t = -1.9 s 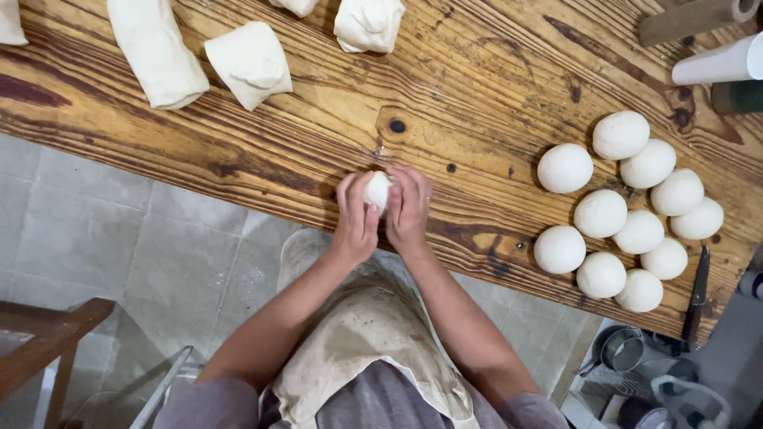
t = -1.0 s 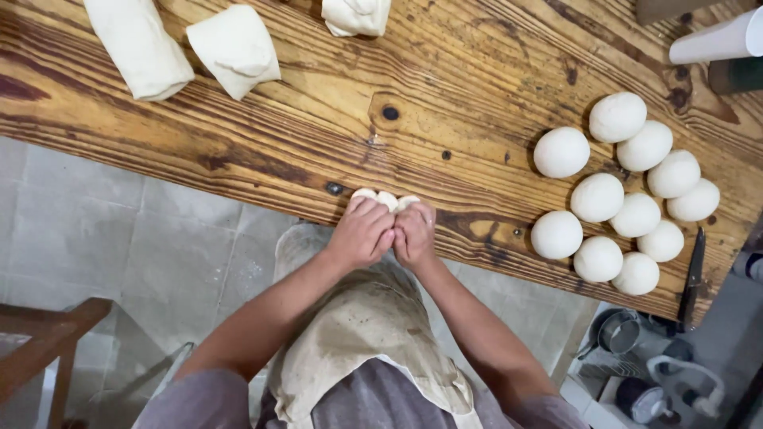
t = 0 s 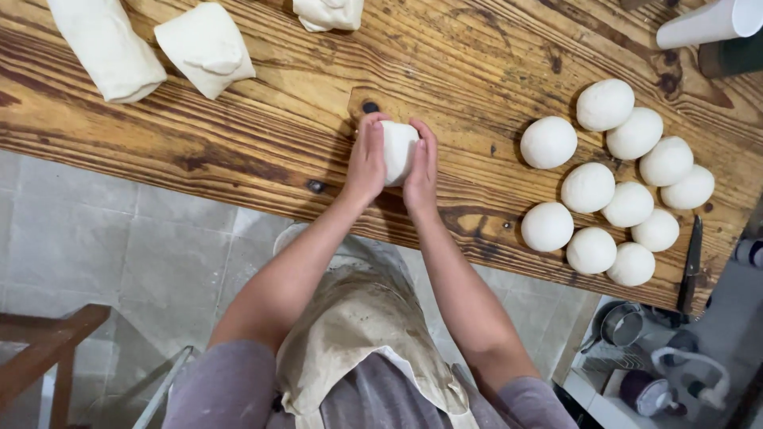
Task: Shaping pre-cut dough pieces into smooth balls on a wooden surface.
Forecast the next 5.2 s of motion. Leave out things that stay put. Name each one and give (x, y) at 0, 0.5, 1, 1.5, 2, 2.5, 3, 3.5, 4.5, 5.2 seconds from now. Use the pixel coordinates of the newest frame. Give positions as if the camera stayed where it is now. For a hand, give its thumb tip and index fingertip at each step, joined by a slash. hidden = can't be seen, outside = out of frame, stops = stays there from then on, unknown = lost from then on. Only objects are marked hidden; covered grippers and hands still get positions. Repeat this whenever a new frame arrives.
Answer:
smooth white dough ball: (397, 151) (404, 165) (398, 172) (386, 179) (397, 169) (403, 170) (389, 137) (352, 143) (321, 100) (287, 116)
left hand: (373, 123)/(387, 117) (385, 158)/(395, 147) (380, 177)/(388, 150) (379, 197)/(383, 164) (383, 169)/(392, 146) (402, 182)/(399, 153) (375, 145)/(380, 113) (355, 158)/(354, 124) (316, 124)/(317, 91) (283, 136)/(287, 99)
right hand: (423, 145)/(416, 125) (428, 170)/(418, 158) (429, 170)/(415, 152) (416, 182)/(406, 169) (430, 165)/(413, 157) (424, 169)/(410, 158) (397, 139)/(392, 114) (355, 161)/(356, 127) (320, 125)/(330, 82) (293, 148)/(296, 102)

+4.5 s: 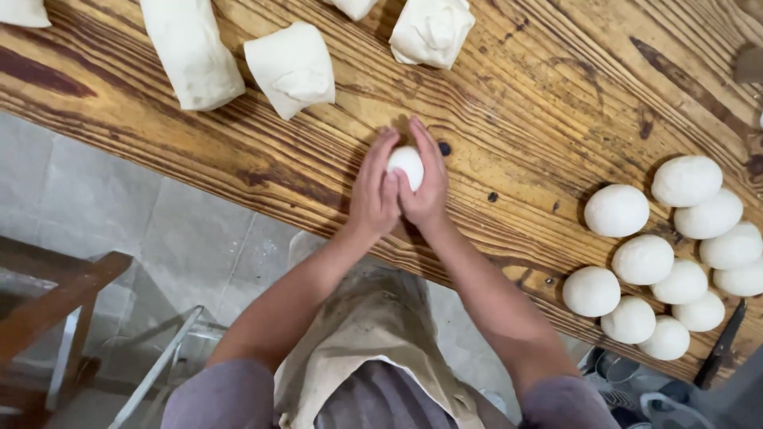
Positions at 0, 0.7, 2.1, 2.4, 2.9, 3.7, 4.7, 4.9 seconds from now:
smooth white dough ball: (405, 167) (369, 181) (312, 177) (312, 177) (322, 177) (567, 255) stops
small scrap of dough: hidden hidden hidden hidden hidden hidden (451, 36) (469, 149)
left hand: (390, 181)/(395, 142) (356, 191)/(365, 147) (262, 182)/(290, 139) (245, 179)/(275, 133) (286, 170)/(309, 144) (477, 219)/(495, 214) (241, 235)/(253, 226) (331, 170)/(340, 147)
right hand: (390, 176)/(409, 133) (359, 196)/(372, 149) (381, 156)/(371, 116) (387, 179)/(376, 141) (340, 176)/(342, 140) (548, 301)/(583, 292) (425, 73)/(434, 43) (463, 145)/(467, 131)

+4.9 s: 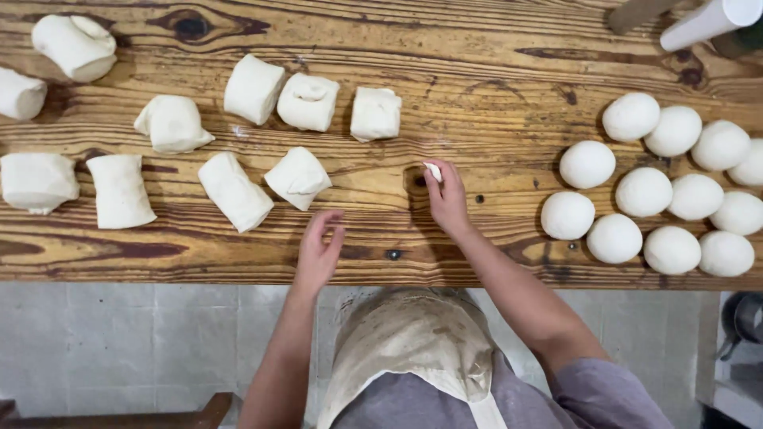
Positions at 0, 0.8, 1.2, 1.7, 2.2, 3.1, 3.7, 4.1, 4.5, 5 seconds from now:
cut piece of white dough: (376, 113) (391, 141) (406, 177) (408, 192) (410, 196) (399, 190) (409, 199) (404, 233) (417, 217) (412, 186)
small scrap of dough: (433, 172) (474, 183) (398, 151) hidden hidden hidden hidden hidden hidden hidden
left hand: (343, 228)/(343, 210) (405, 150)/(375, 118) (386, 153)/(395, 162) (395, 175)/(403, 178) (396, 175)/(403, 189) (380, 193)/(379, 180) (381, 190)/(389, 181) (403, 203)/(404, 221) (411, 199)/(416, 199) (399, 183)/(404, 180)
right hand: (427, 171)/(425, 161) (479, 187)/(480, 179) (402, 162)/(396, 146) (426, 164)/(412, 167) (423, 172)/(413, 174) (429, 177)/(414, 172) (444, 188)/(432, 181) (418, 206)/(414, 218) (431, 196)/(423, 208) (429, 184)/(414, 179)

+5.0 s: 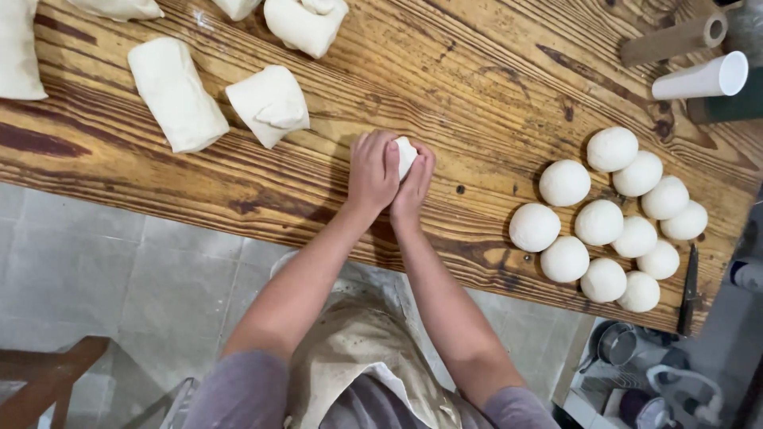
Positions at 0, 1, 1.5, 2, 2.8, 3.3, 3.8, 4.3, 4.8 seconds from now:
cut piece of white dough: (404, 156) (394, 186) (393, 172) (406, 190) (427, 177) (415, 174) (412, 159) (401, 185) (419, 216)
left hand: (396, 147)/(400, 146) (388, 172)/(382, 186) (406, 172)/(393, 173) (412, 169)/(412, 175) (412, 165)/(422, 149) (403, 157)/(410, 152) (412, 156)/(413, 140) (386, 159)/(402, 147) (414, 204)/(419, 191)
right hand: (423, 159)/(407, 148) (412, 174)/(396, 172) (418, 161)/(403, 170) (424, 173)/(415, 179) (461, 160)/(439, 151) (435, 168)/(422, 154) (425, 157)/(417, 146) (433, 163)/(423, 173) (429, 222)/(423, 201)

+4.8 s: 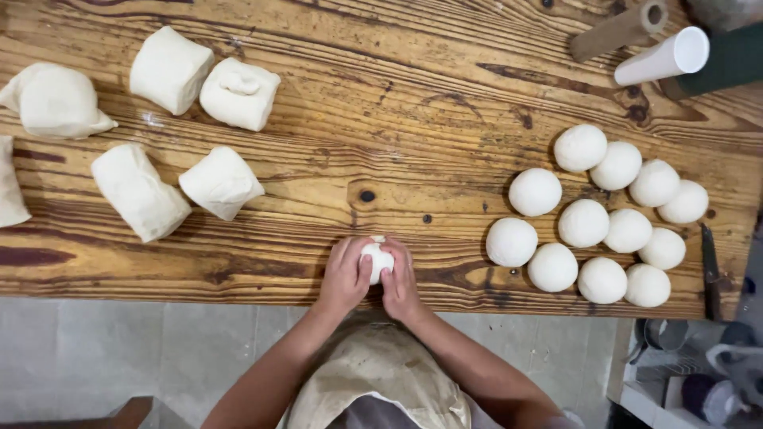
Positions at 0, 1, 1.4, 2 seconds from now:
cut piece of white dough: (377, 261) (345, 241) (347, 235) (378, 207)
left hand: (367, 253)/(373, 237) (340, 241)/(344, 204) (334, 244)/(337, 214) (354, 211)/(357, 176)
right hand: (386, 267)/(380, 245) (351, 238)/(345, 210) (350, 242)/(351, 208) (384, 212)/(384, 183)

